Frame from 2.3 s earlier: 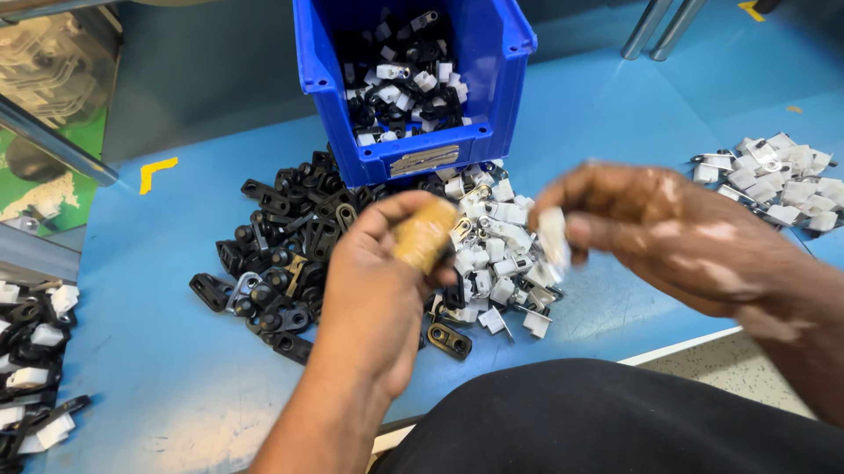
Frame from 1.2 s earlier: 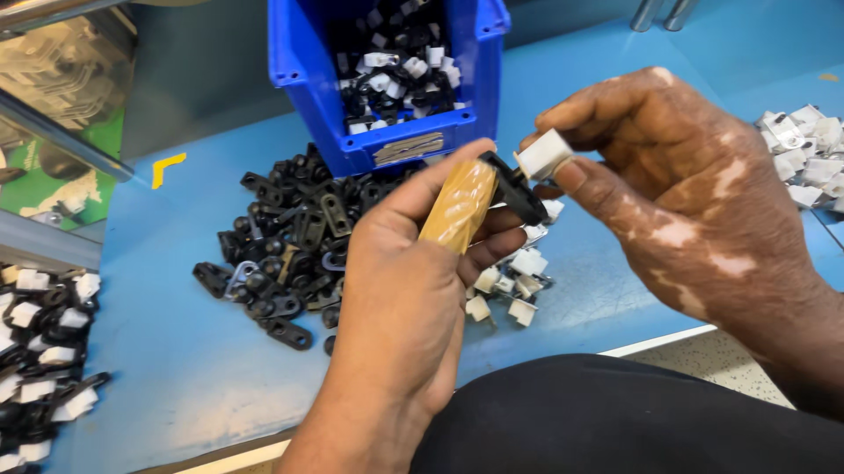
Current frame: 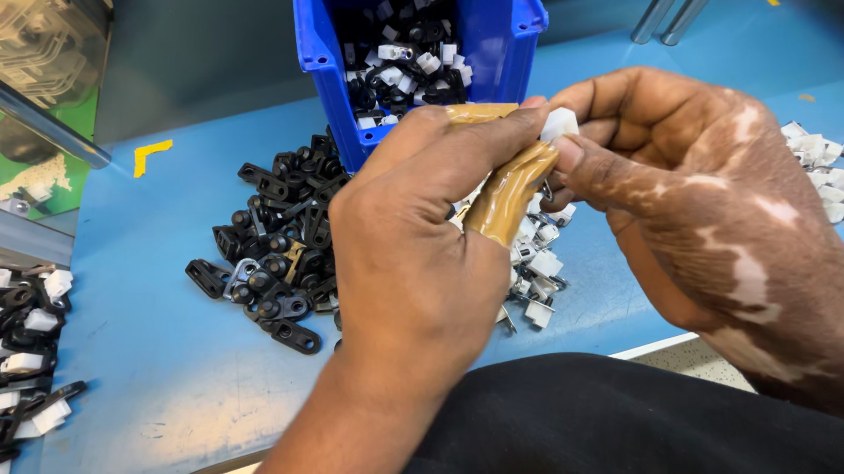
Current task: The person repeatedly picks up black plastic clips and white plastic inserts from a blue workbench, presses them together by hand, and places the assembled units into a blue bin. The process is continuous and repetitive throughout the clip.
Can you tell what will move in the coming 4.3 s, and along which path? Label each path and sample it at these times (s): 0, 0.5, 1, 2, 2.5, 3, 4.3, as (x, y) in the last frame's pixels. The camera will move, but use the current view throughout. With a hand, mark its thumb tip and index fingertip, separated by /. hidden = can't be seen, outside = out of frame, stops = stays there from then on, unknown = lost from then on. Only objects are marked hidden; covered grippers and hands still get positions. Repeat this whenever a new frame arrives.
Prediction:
white plastic insert with metal plate: (559, 128) (555, 159) (573, 115) (594, 130) (538, 158) (576, 154) hidden
black plastic clip: (546, 194) (531, 223) (543, 179) (517, 160) (504, 150) (569, 102) hidden
left hand: (546, 136)/(556, 64) (509, 182)/(501, 151) (519, 151)/(513, 107) (497, 133)/(473, 90) (506, 69)/(492, 10) (509, 184)/(500, 117) (459, 214)/(471, 185)
right hand: (559, 156)/(547, 120) (552, 197)/(579, 133) (570, 164)/(617, 106) (544, 144)/(555, 110) (526, 206)/(557, 131) (524, 194)/(576, 126) (530, 205)/(525, 163)

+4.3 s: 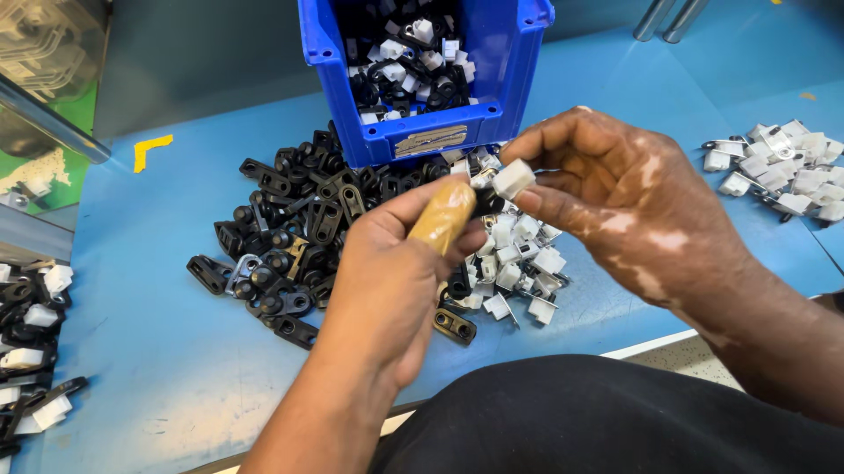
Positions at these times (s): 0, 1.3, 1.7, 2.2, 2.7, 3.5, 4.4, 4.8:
white plastic insert with metal plate: (513, 179) (518, 119) (507, 146) (543, 91) (180, 275) (428, 208) hidden hidden
black plastic clip: (485, 201) (490, 143) (480, 212) (309, 277) (95, 358) (405, 157) hidden hidden
left hand: (459, 219)/(471, 189) (497, 170)/(477, 78) (448, 172)/(444, 100) (461, 155)/(444, 104) (5, 464)/outside (398, 209)/(375, 116) (465, 295)/(428, 268) (377, 294)/(384, 265)
right hand: (530, 210)/(525, 168) (529, 155)/(513, 94) (521, 200)/(533, 137) (515, 144)/(543, 91) (152, 339)/(172, 307) (406, 260)/(455, 148) (475, 229)/(466, 200) (464, 222)/(457, 208)

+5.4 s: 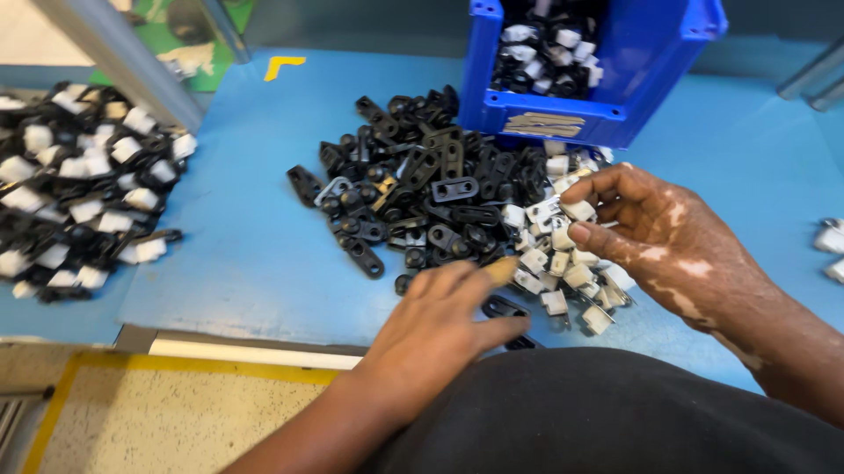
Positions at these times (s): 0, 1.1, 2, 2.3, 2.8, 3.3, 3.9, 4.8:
white plastic insert with metal plate: (578, 211) (217, 415) (211, 349) (245, 354) (406, 206) (732, 80) outside (706, 150)
black plastic clip: (505, 311) outside (144, 414) (266, 425) (400, 289) (626, 122) (752, 59) (727, 107)
left hand: (484, 345)/(519, 328) outside outside outside/(142, 462) (318, 322)/(300, 257) (581, 109)/(600, 73) (701, 68)/(703, 11) (653, 152)/(684, 69)
right hand: (582, 243)/(583, 214) (212, 446)/(210, 402) (236, 388)/(203, 312) (252, 410)/(221, 317) (402, 250)/(399, 168) (685, 115)/(748, 48) (807, 52)/(832, 23) (666, 185)/(760, 126)

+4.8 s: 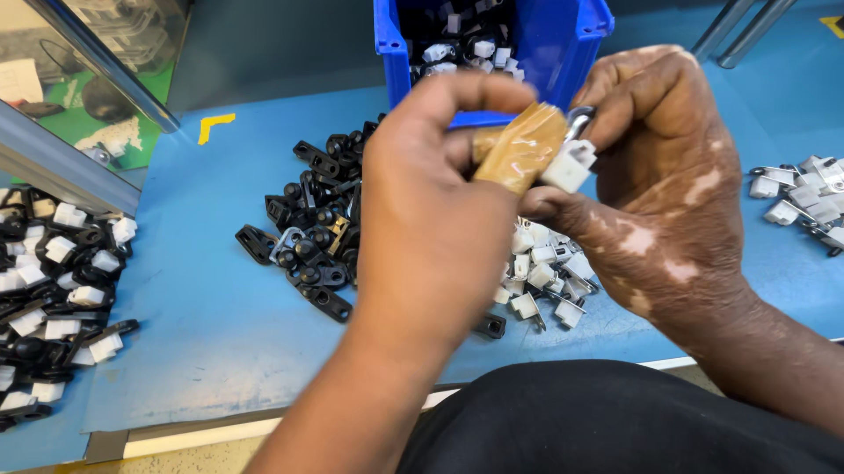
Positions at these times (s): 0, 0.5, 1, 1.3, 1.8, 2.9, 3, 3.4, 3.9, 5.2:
white plastic insert with metal plate: hidden hidden hidden (554, 223) (558, 168) (565, 136) (590, 112) (616, 101) (648, 94) (604, 131)
black plastic clip: hidden hidden (469, 258) (494, 246) (515, 187) (531, 190) (544, 136) (584, 102) (564, 108) (586, 118)
left hand: (532, 172)/(536, 93) (489, 279)/(473, 257) (465, 245)/(449, 219) (472, 261)/(495, 222) (477, 210)/(506, 192) (527, 111)/(516, 62) (522, 142)/(515, 71) (526, 148)/(512, 109) (547, 103)/(526, 58) (525, 159)/(525, 143)
right hand: (540, 207)/(610, 134) (537, 186)/(547, 148) (535, 312)/(523, 280) (557, 240)/(555, 219) (567, 190)/(569, 145) (565, 179)/(593, 113) (570, 153)/(609, 81) (576, 133)/(616, 94) (593, 86)/(590, 77) (589, 177)/(644, 116)

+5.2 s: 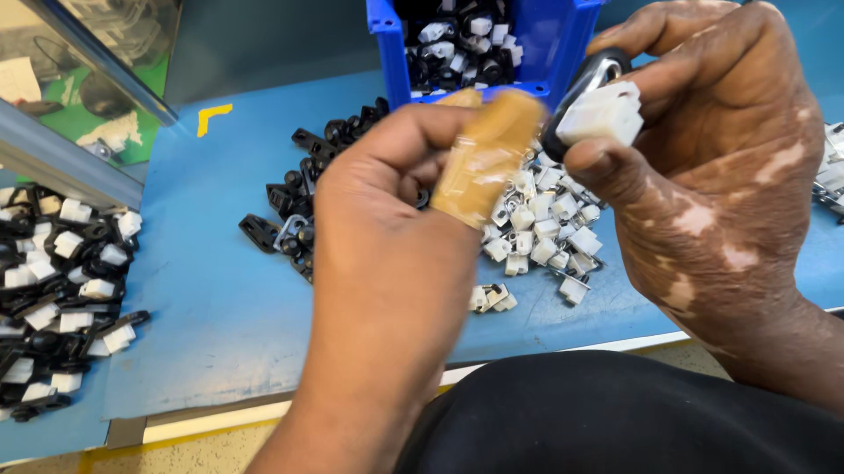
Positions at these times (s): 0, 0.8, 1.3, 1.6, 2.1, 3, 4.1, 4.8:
white plastic insert with metal plate: (601, 115) (618, 71) (596, 108) (565, 132) (547, 132) (532, 176) hidden hidden
black plastic clip: (580, 100) (593, 70) (579, 72) (554, 97) (529, 98) hidden hidden hidden
white plastic insert with metal plate: hidden hidden hidden hidden hidden (484, 301) (484, 301) (552, 257)
left hand: (514, 148)/(514, 129) (474, 181)/(508, 125) (518, 183)/(543, 143) (491, 199)/(515, 153) (496, 169)/(531, 171) (500, 163)/(501, 168) (447, 250)/(439, 223) (438, 209)/(463, 203)
right hand: (584, 169)/(647, 95) (606, 105)/(648, 67) (568, 154)/(628, 75) (545, 174)/(595, 104) (536, 179)/(577, 121) (520, 214)/(554, 159) (503, 315)/(498, 282) (563, 268)/(543, 236)

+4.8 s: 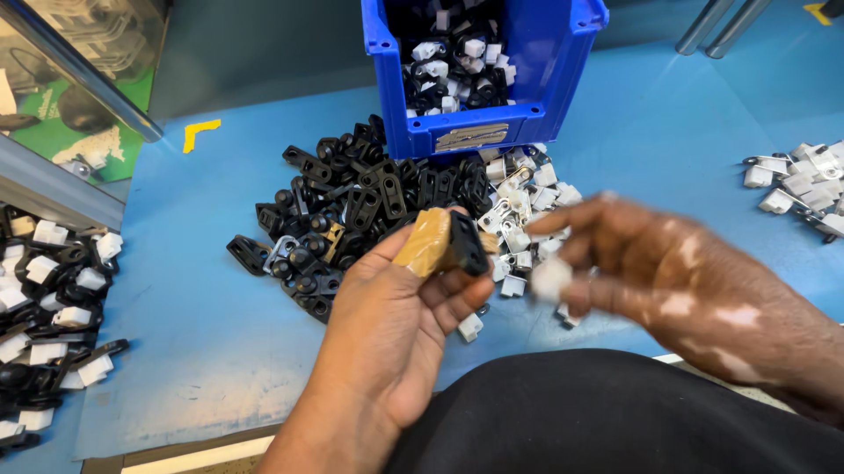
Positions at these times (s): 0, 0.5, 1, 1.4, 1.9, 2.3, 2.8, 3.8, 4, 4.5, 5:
white plastic insert with metal plate: (550, 278) (546, 184) (553, 151) (572, 124) (606, 124) (592, 125) (596, 186) (485, 89) hidden hidden hidden
black plastic clip: (467, 244) (526, 209) (528, 204) (543, 191) (535, 139) (555, 147) (580, 157) (464, 89) hidden hidden hidden
white plastic insert with metal plate: (471, 327) (471, 327) (471, 327) (471, 327) (471, 327) (471, 327) (471, 327) (471, 327) (471, 327) (537, 187) (539, 173)
black plastic clip: hidden hidden hidden hidden hidden hidden hidden (424, 329) (424, 329) (460, 230) (533, 219)
left hand: (435, 230)/(460, 223) (486, 190)/(509, 199) (514, 164)/(506, 114) (509, 184)/(516, 145) (492, 138)/(484, 74) (511, 150)/(496, 76) (532, 162)/(531, 118) (395, 305)/(390, 287) (439, 344)/(421, 311) (431, 234)/(435, 206) (479, 196)/(488, 182)
right hand: (561, 289)/(540, 255) (568, 207)/(546, 167) (555, 185)/(572, 122) (568, 173)/(595, 106) (580, 149)/(593, 98) (589, 178)/(596, 118) (560, 244)/(640, 156) (606, 148)/(620, 101) (473, 301)/(470, 276) (532, 203)/(526, 173) (531, 198)/(508, 151)

